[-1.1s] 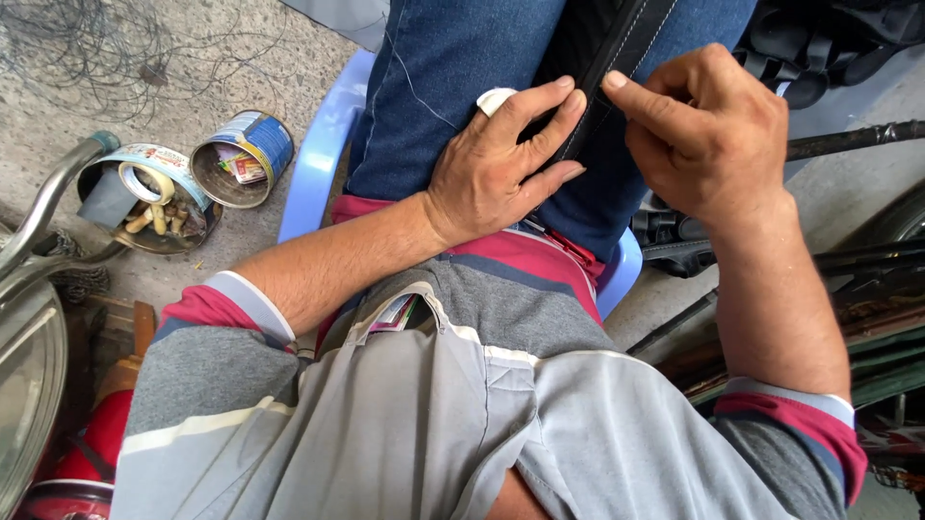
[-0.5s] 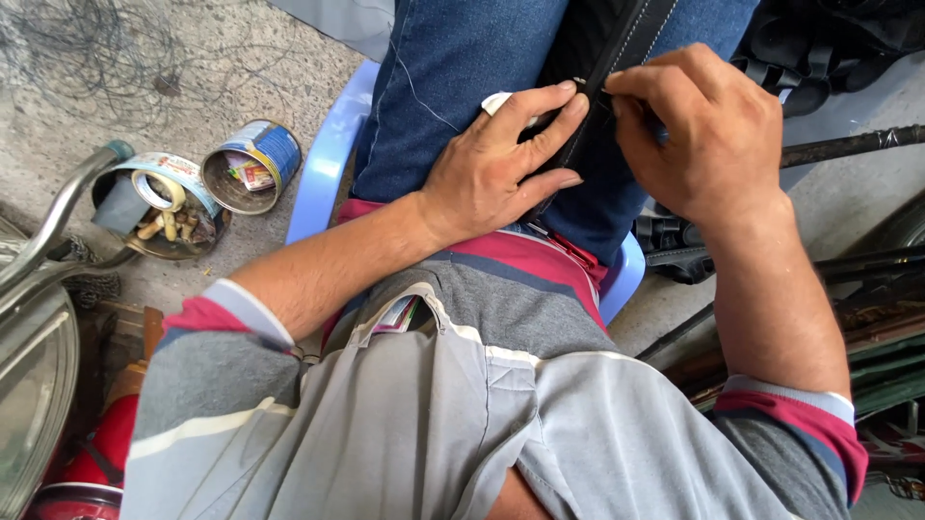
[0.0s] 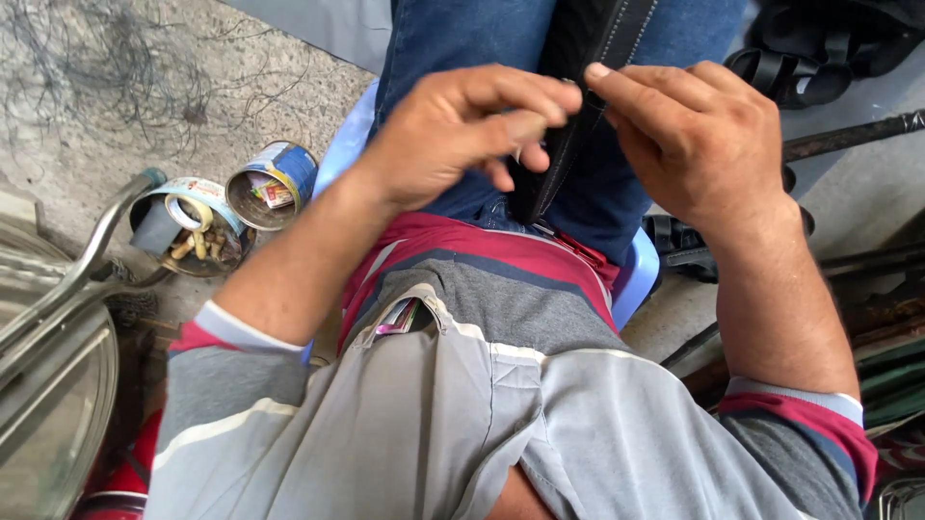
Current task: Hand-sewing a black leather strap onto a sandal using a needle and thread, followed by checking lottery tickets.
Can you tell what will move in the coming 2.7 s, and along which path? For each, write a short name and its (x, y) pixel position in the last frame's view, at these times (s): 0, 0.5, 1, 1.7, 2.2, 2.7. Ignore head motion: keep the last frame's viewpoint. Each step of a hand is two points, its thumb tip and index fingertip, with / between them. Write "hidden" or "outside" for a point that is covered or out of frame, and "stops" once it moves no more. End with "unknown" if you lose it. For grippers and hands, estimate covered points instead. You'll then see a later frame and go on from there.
black sandal with white stitching: (590, 72) (593, 86) (585, 91) (596, 65) (599, 77) (604, 77)
sewing awl needle: (586, 92) (572, 86) (614, 113) (669, 148) (609, 131) (788, 88)
white sewing thread: (517, 150) (563, 94) (592, 98) (631, 105) (594, 107) (615, 123)
left hand: (537, 120)/(555, 115) (542, 103)/(589, 32) (524, 109)/(629, 49) (609, 127)/(626, 78) (576, 141)/(584, 134) (546, 124)/(586, 73)
right hand: (614, 97)/(594, 73) (615, 102)/(600, 74) (662, 124)/(623, 87) (638, 160)/(666, 78) (598, 129)/(619, 128) (769, 78)/(790, 59)

